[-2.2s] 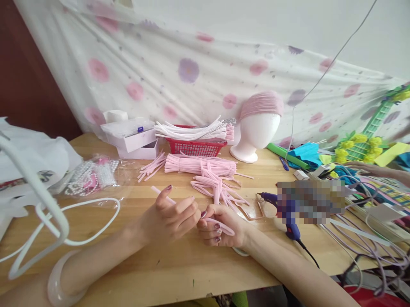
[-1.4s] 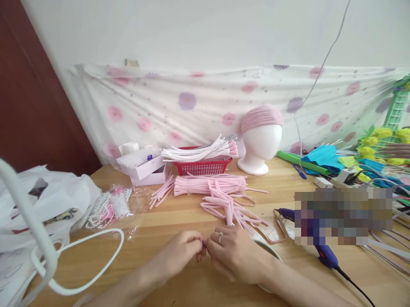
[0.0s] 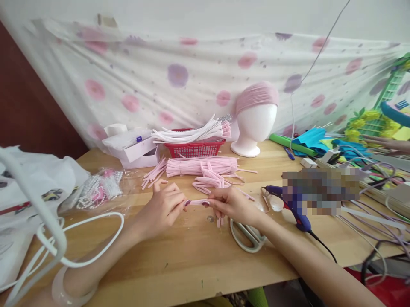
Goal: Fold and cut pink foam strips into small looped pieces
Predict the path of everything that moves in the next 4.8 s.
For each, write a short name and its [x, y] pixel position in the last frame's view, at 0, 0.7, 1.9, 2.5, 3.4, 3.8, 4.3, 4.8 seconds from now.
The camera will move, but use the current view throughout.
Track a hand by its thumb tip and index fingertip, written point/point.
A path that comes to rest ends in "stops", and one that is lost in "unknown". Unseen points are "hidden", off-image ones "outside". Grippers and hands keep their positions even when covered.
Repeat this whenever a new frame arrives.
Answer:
long pink fuzzy strip: [197, 202] [200, 193] [202, 196] [206, 201] [203, 219] [203, 209] [205, 203] [204, 200]
left hand: [185, 201]/[182, 213] [193, 194]/[188, 211] [195, 201]/[191, 218] [198, 205]/[193, 225] [197, 219]/[183, 241] [198, 214]/[189, 235] [200, 212]/[202, 224] [198, 214]/[202, 225]
right hand: [205, 201]/[210, 211] [214, 181]/[218, 193] [217, 188]/[223, 202] [226, 182]/[226, 202] [226, 228]/[225, 222] [244, 201]/[233, 208] [202, 207]/[202, 211] [217, 186]/[223, 185]

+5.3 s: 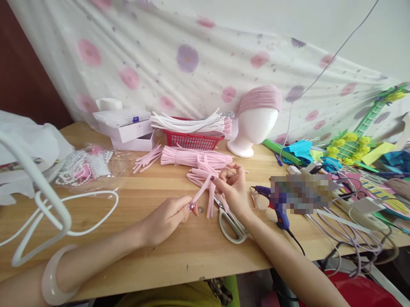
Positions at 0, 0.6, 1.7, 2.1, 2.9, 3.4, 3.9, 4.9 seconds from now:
long pink fuzzy strip: [200, 193] [196, 194] [199, 194] [197, 191] [192, 201] [193, 200] [192, 198] [205, 184]
left hand: [193, 203]/[193, 214] [194, 200]/[195, 210] [198, 204]/[193, 214] [197, 202]/[194, 211] [194, 200]/[192, 218] [196, 206]/[194, 224] [191, 202]/[193, 216] [197, 208]/[195, 221]
right hand: [212, 178]/[225, 170] [204, 180]/[204, 189] [226, 167]/[222, 179] [206, 184]/[201, 188] [194, 196]/[194, 202] [195, 193]/[196, 200] [197, 192]/[196, 198] [216, 173]/[214, 175]

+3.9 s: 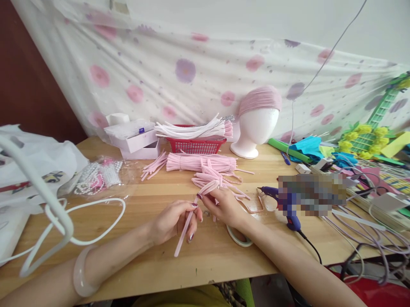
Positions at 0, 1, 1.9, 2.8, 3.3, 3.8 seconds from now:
long pink fuzzy strip: [197, 201] [210, 187] [206, 190] [208, 184] stops
left hand: [196, 205]/[199, 220] [203, 211]/[202, 224] [190, 207]/[193, 208] [187, 201]/[190, 206] [148, 172]/[150, 176] [147, 178]/[154, 173]
right hand: [202, 196]/[202, 202] [220, 176]/[219, 178] [215, 178]/[215, 182] [226, 175]/[223, 172] [221, 185]/[218, 181] [223, 181]/[223, 179]

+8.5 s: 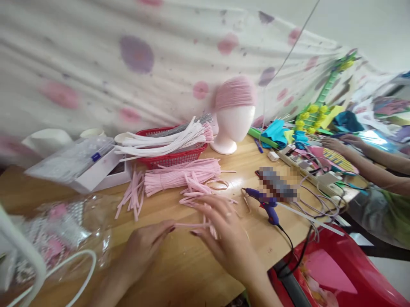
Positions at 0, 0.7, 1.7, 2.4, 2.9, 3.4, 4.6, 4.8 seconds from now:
short pink fuzzy strip: [189, 226] [175, 287] hidden hidden [243, 202] [193, 229] [154, 246] [158, 241]
thin sheer pink ribbon: [219, 184] [219, 184] [252, 217] [279, 224] [187, 210] [172, 249] [144, 267] [145, 258]
left hand: [166, 229]/[175, 226] [164, 283]/[159, 306] [217, 208]/[215, 189] [219, 166]/[229, 175] [143, 221]/[157, 221] [155, 252]/[152, 266] [127, 272]/[131, 269] [130, 261]/[126, 245]

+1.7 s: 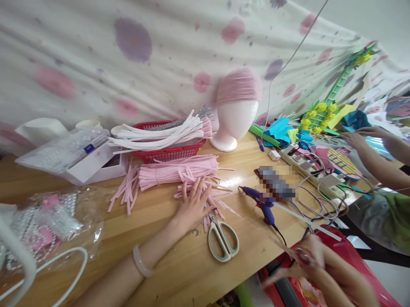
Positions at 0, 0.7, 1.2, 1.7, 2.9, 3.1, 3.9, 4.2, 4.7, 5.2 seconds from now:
short pink fuzzy strip: hidden hidden [237, 202] [184, 226] [143, 241] [147, 236] [134, 247] [132, 249] [137, 245] [137, 240]
thin sheer pink ribbon: [247, 217] [273, 225] [179, 206] [162, 245] [131, 261] [134, 252] [137, 254] [135, 257] [143, 258] [160, 276]
left hand: [212, 205]/[211, 186] [214, 163]/[226, 173] [132, 216]/[147, 216] [144, 247]/[140, 261] [113, 266]/[115, 264] [117, 255]/[115, 239] [120, 245]/[122, 229] [120, 243]/[121, 233] [129, 239]/[130, 228] [126, 232]/[119, 231]

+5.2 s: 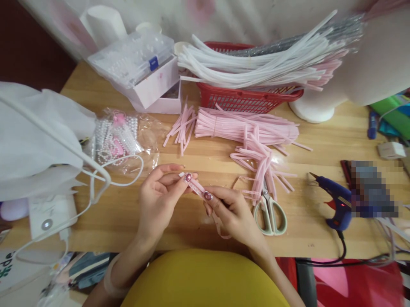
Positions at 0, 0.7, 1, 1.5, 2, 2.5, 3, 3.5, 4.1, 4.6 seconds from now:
thin sheer pink ribbon: [219, 229] [217, 228] [218, 229] [217, 229] [217, 229] [218, 229] [216, 225] [211, 221] stops
left hand: [191, 176]/[181, 171] [191, 175]/[185, 172] [193, 176]/[188, 174] [191, 177]/[185, 173] [185, 175]/[186, 173] [189, 179]/[186, 170] [192, 177]/[186, 168] [190, 178]/[191, 165] [201, 184]/[195, 163] [200, 186]/[202, 181]
right hand: [205, 195]/[204, 212] [203, 189]/[193, 186] [204, 189]/[192, 192] [203, 191]/[192, 194] [202, 191]/[195, 196] [203, 189]/[195, 195] [202, 191]/[196, 193] [208, 200]/[201, 199] stops

